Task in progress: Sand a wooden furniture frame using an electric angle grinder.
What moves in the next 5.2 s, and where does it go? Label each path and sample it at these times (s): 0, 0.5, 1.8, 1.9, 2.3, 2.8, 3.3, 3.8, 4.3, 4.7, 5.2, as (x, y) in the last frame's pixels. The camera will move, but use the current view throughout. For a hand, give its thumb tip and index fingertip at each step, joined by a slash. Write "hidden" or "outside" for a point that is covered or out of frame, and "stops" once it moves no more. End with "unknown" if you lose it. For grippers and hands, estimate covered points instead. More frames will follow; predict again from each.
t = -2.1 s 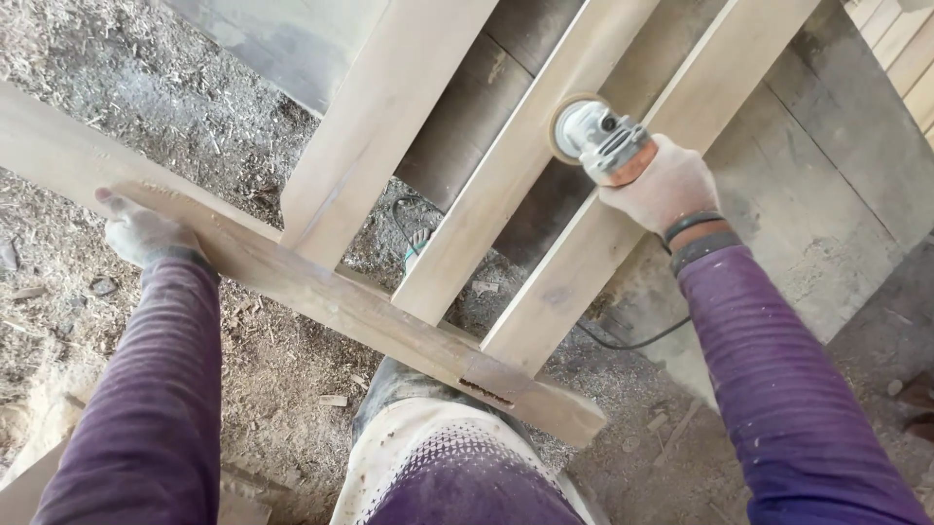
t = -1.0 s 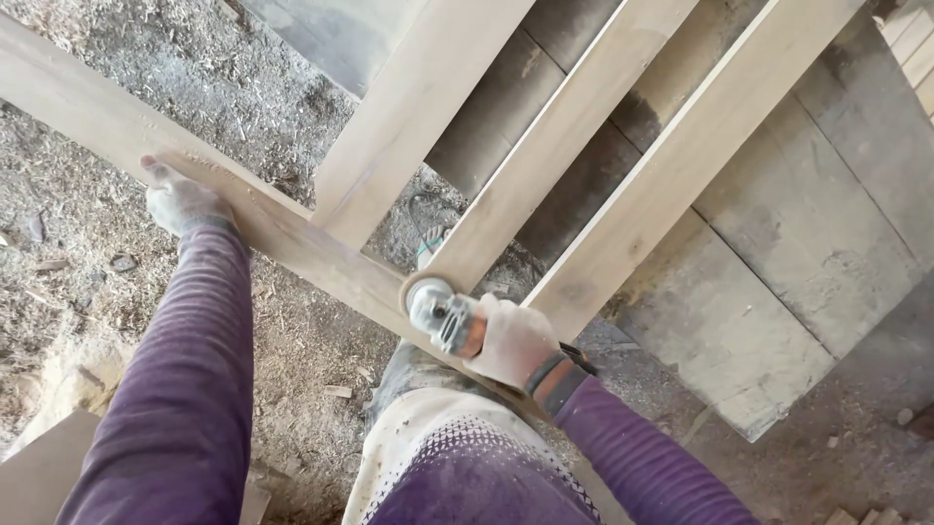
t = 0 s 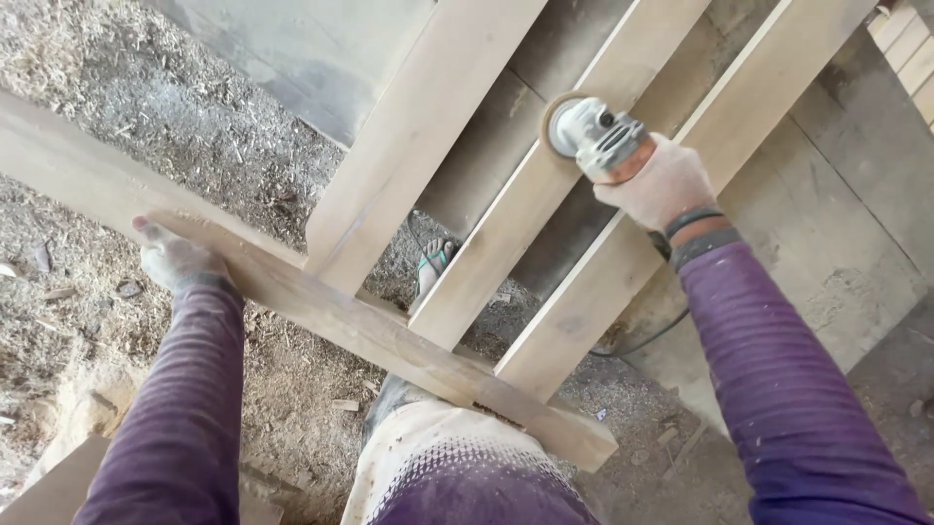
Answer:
orange and silver angle grinder: (619, 152) (723, 23) outside outside outside outside outside (754, 8) (663, 118) (632, 158) outside
left hand: (129, 226)/(177, 228) (134, 233)/(162, 247) outside outside outside outside outside outside outside stops
right hand: (593, 187)/(629, 153) (687, 41)/(719, 24) outside outside outside outside outside (728, 34)/(757, 19) (648, 145)/(665, 117) (628, 174)/(635, 132) (745, 30)/(782, 5)

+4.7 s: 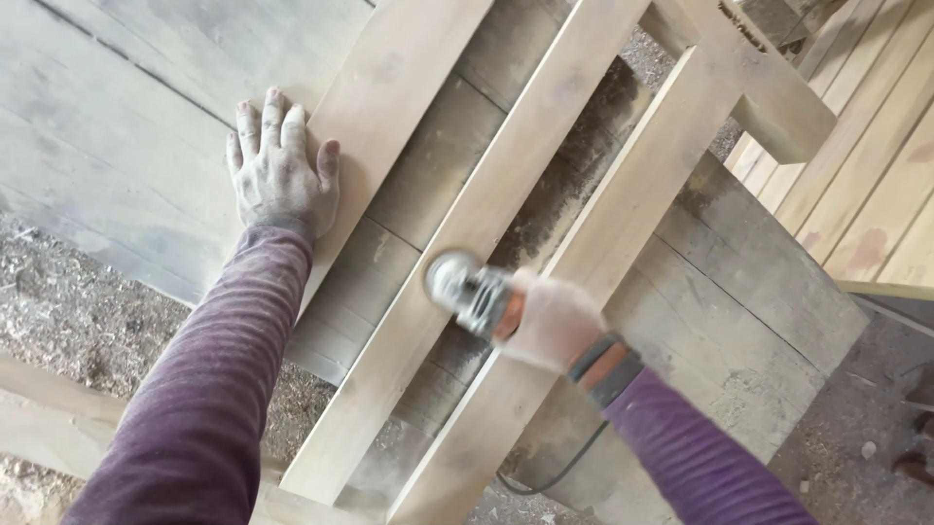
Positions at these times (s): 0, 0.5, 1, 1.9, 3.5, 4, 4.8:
orange and silver angle grinder: (495, 308) (621, 154) (676, 52) (535, 189) (447, 413) (381, 467) (358, 497)
right hand: (491, 324)/(496, 281) (593, 181)/(625, 156) (647, 67)/(677, 48) (522, 220)/(544, 192) (435, 431)/(457, 396) (383, 476)/(394, 435) (363, 512)/(381, 473)

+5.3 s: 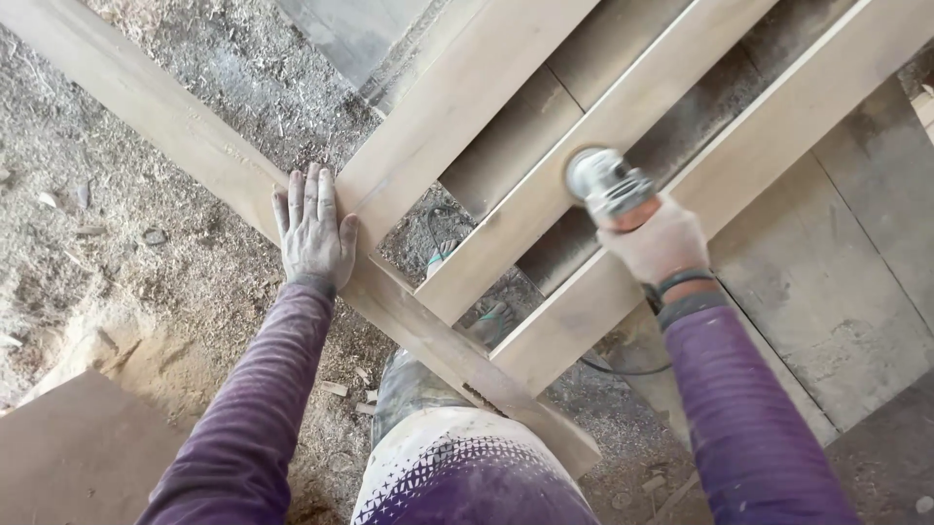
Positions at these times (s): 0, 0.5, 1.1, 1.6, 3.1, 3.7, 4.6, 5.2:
orange and silver angle grinder: (626, 206) (604, 368) (706, 304) (592, 400) (727, 275) (567, 410) (735, 242) (635, 299)
left hand: (353, 213)/(323, 171) (416, 279)/(382, 238) (456, 302)/(407, 259) (451, 300)/(414, 261) stops
right hand: (599, 231)/(632, 212) (597, 381)/(617, 357) (677, 321)/(708, 302) (580, 419)/(603, 396) (698, 293)/(726, 274) (568, 424)/(586, 399) (703, 259)/(737, 240) (614, 321)/(635, 295)

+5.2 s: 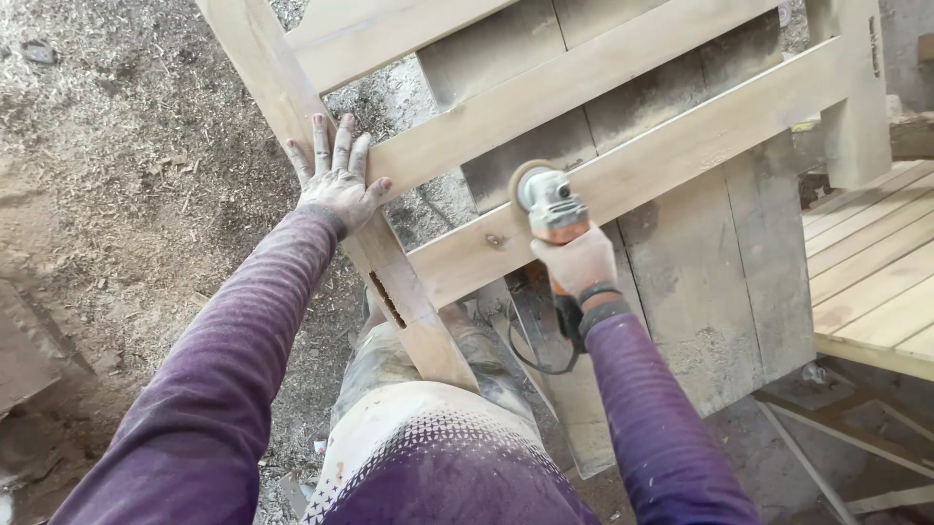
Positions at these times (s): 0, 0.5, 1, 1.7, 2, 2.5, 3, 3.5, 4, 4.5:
orange and silver angle grinder: (560, 230) (450, 284) (462, 293) (599, 240) (655, 210) (766, 136) (865, 92) (872, 92) (850, 126) (852, 134)
left hand: (385, 182)/(363, 136) (380, 179)/(367, 133) (380, 183)/(367, 136) (382, 177)/(368, 130) (467, 204)/(433, 156) (507, 200)/(473, 166) (498, 198)/(459, 169) (503, 197)/(462, 169) stops
right hand: (537, 243)/(561, 230) (439, 301)/(463, 279) (459, 308)/(485, 287) (571, 253)/(599, 240) (629, 215)/(657, 210) (743, 141)/(767, 142) (842, 91)/(860, 98) (845, 91)/(860, 94) (831, 118)/(846, 122) (830, 130)/(838, 134)

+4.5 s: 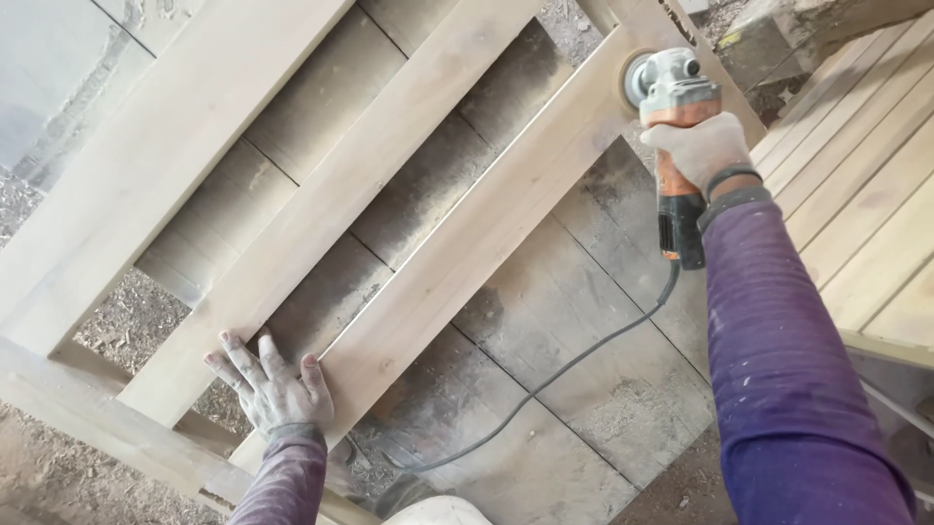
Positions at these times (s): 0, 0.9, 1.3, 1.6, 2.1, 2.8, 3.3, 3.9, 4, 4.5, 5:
orange and silver angle grinder: (682, 127) (582, 207) (668, 132) (669, 99) (545, 189) (544, 231) (684, 131) (544, 267) (521, 288) (474, 312) (605, 221)
right hand: (651, 134)/(672, 126) (565, 238)/(596, 213) (642, 144)/(671, 129) (638, 106)/(668, 94) (528, 219)/(554, 196) (533, 260)/(560, 228) (648, 138)/(679, 127) (523, 291)/(552, 268) (507, 313)/(535, 288) (477, 338)/(498, 303) (574, 239)/(605, 222)

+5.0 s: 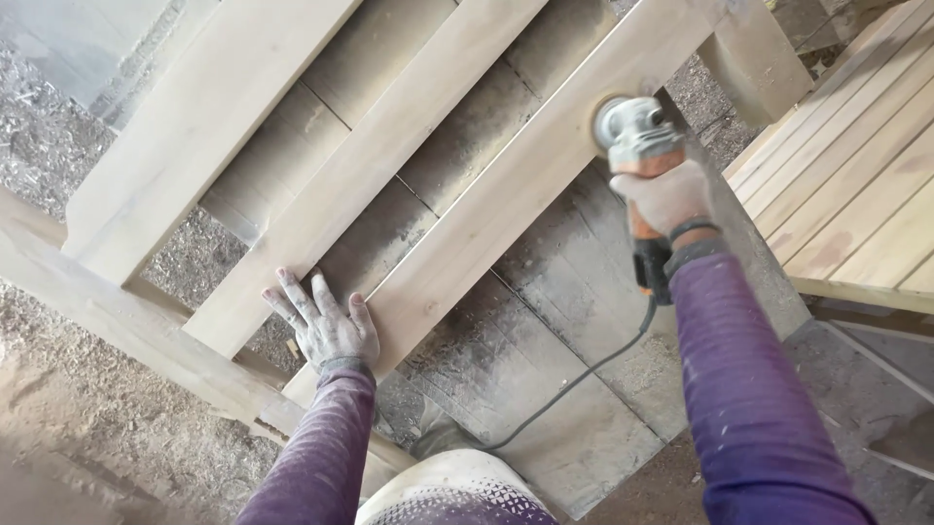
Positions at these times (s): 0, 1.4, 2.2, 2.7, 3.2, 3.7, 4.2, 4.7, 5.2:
orange and silver angle grinder: (647, 168) outside (289, 488) (122, 385) (135, 408) (277, 489) (338, 517) (322, 514) (216, 443)
left hand: (357, 291)/(316, 275) (141, 465)/(128, 421) outside outside outside outside outside outside outside
right hand: (616, 186)/(646, 170) outside (268, 475)/(300, 470) (81, 385)/(134, 390) (103, 415)/(145, 425) (245, 484)/(280, 494) (316, 508)/(341, 516) (296, 502)/(322, 498) (187, 449)/(218, 450)

